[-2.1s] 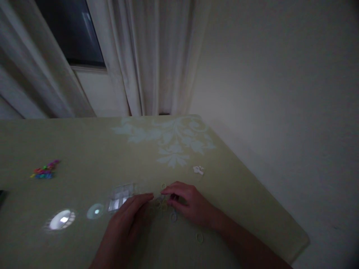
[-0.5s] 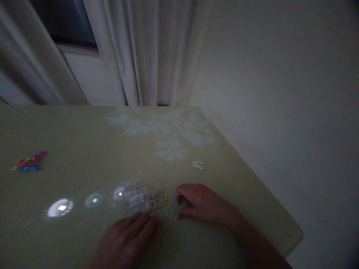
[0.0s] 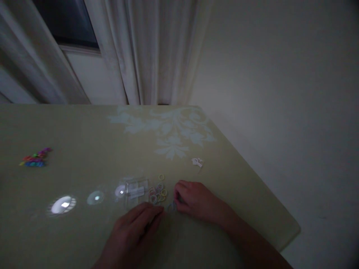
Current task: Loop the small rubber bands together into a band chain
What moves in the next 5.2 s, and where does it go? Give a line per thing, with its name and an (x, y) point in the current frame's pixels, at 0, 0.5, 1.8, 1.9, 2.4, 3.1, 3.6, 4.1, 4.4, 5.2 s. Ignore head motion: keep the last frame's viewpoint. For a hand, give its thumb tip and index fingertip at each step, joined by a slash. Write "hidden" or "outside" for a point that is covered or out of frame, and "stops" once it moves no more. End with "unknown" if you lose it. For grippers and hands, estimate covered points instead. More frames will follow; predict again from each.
bunch of light blue rubber bands: (173, 205) (150, 200) (152, 216) (149, 214) (145, 210) (153, 218) (142, 207) (140, 204) (145, 207) (150, 211)
left hand: (158, 217)/(164, 214) (152, 201)/(155, 197) (154, 215)/(157, 214) (152, 211)/(152, 211) (146, 207)/(150, 204) (156, 214)/(158, 209) (147, 204)/(148, 202) (143, 199)/(137, 205) (148, 202)/(138, 211) (151, 206)/(156, 203)
right hand: (178, 201)/(178, 199) (169, 203)/(169, 198) (160, 214)/(160, 209) (160, 210)/(161, 204) (164, 215)/(165, 210) (161, 209)/(164, 212) (159, 207)/(157, 204) (162, 210)/(161, 208) (161, 197)/(165, 200) (157, 209)/(159, 211)

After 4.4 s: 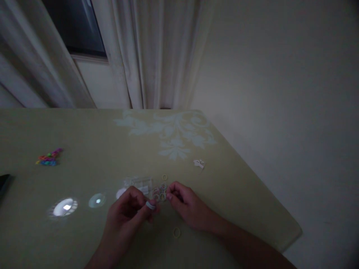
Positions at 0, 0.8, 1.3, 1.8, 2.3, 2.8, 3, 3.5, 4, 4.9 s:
bunch of light blue rubber bands: (150, 205) (154, 209) (152, 207) (155, 213) (158, 214) (155, 211) (153, 210) (153, 210) (161, 215) (156, 212)
left hand: (153, 200)/(143, 209) (155, 204)/(161, 201) (154, 204)/(157, 201) (157, 208)/(153, 213) (158, 211)/(161, 210) (157, 206)/(158, 208) (156, 206)/(153, 210) (159, 205)/(163, 203) (160, 212)/(164, 200) (155, 208)/(159, 210)
right hand: (165, 196)/(169, 199) (162, 206)/(163, 210) (173, 213)/(170, 211) (169, 216)/(169, 211) (164, 203)/(164, 204) (162, 194)/(162, 192) (164, 192)/(164, 190) (165, 196)/(164, 194) (166, 200)/(169, 200) (169, 192)/(171, 193)

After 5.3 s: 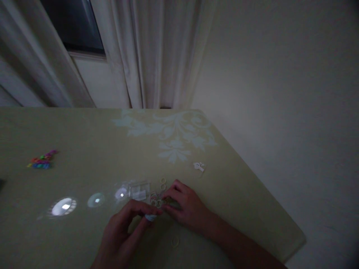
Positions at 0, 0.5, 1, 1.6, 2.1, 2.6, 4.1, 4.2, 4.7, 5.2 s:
bunch of light blue rubber bands: (150, 217) (146, 211) (147, 212) (151, 214) (156, 220) (144, 206) (149, 209) (142, 205) (141, 203) (144, 204)
left hand: (150, 213)/(152, 215) (143, 208)/(148, 206) (146, 210)/(152, 205) (149, 211)/(151, 210) (154, 217)/(160, 213) (141, 206)/(144, 201) (146, 207)/(149, 205) (141, 204)/(143, 200) (139, 201)/(143, 196) (139, 205)/(145, 199)
right hand: (162, 207)/(161, 201) (165, 201)/(163, 202) (160, 213)/(160, 206) (161, 212)/(163, 207) (162, 212)/(165, 217) (155, 205)/(156, 198) (161, 199)/(158, 197) (162, 197)/(157, 193) (158, 200)/(152, 193) (159, 200)/(156, 196)

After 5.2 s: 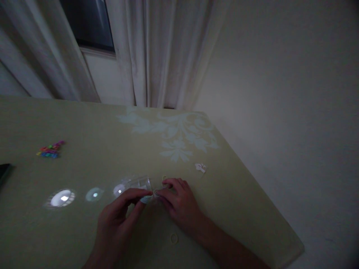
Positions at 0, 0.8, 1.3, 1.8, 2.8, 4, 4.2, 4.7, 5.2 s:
bunch of light blue rubber bands: (146, 200) (149, 203) (154, 208) hidden hidden hidden hidden hidden hidden
left hand: (141, 201)/(147, 195) (143, 203)/(151, 198) (149, 206)/(158, 204) (134, 197)/(143, 194) (123, 202)/(144, 197) (154, 190)/(138, 213) (152, 191)/(147, 212) (152, 198)/(154, 195) (147, 193)/(145, 195)
right hand: (159, 197)/(157, 193) (161, 198)/(158, 196) (162, 209)/(158, 205) (167, 206)/(163, 202) (163, 193)/(161, 190) (161, 195)/(160, 196) (165, 193)/(165, 195) (166, 194)/(164, 191) (156, 194)/(154, 191)

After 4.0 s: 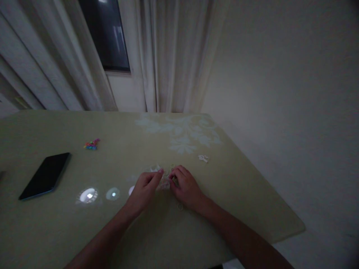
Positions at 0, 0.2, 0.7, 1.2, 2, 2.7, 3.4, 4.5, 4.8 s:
bunch of pink rubber bands: hidden hidden (163, 173) (158, 172) (162, 175) (166, 181) (163, 179) (165, 180) (168, 183)
left hand: (164, 170)/(153, 187) (163, 169)/(160, 186) (163, 174)/(164, 175) (159, 170)/(158, 174) (163, 176)/(163, 176) (165, 180)/(167, 179) (161, 178)/(164, 177) (162, 179)/(165, 179) (166, 182)/(169, 180)

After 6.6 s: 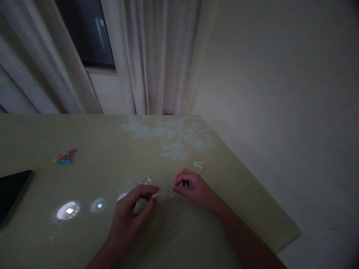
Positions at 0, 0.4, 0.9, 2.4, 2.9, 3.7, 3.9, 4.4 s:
bunch of pink rubber bands: (156, 195) (153, 192) (162, 201) (137, 183) stops
yellow rubber band: hidden hidden hidden (171, 196) (171, 196) (173, 195) (169, 197) (157, 205)
left hand: (153, 196)/(156, 192) (151, 193)/(155, 191) (157, 199)/(163, 197) (149, 203)/(159, 202) (158, 210)/(162, 205) (156, 205)/(162, 204) (156, 208)/(167, 199) (153, 202)/(157, 202)
right hand: (172, 189)/(174, 190) (176, 193)/(175, 192) (165, 203)/(166, 201) (175, 203)/(174, 197) (172, 196)/(171, 193) (179, 194)/(179, 194) (170, 202)/(170, 202) (179, 227)/(175, 225)

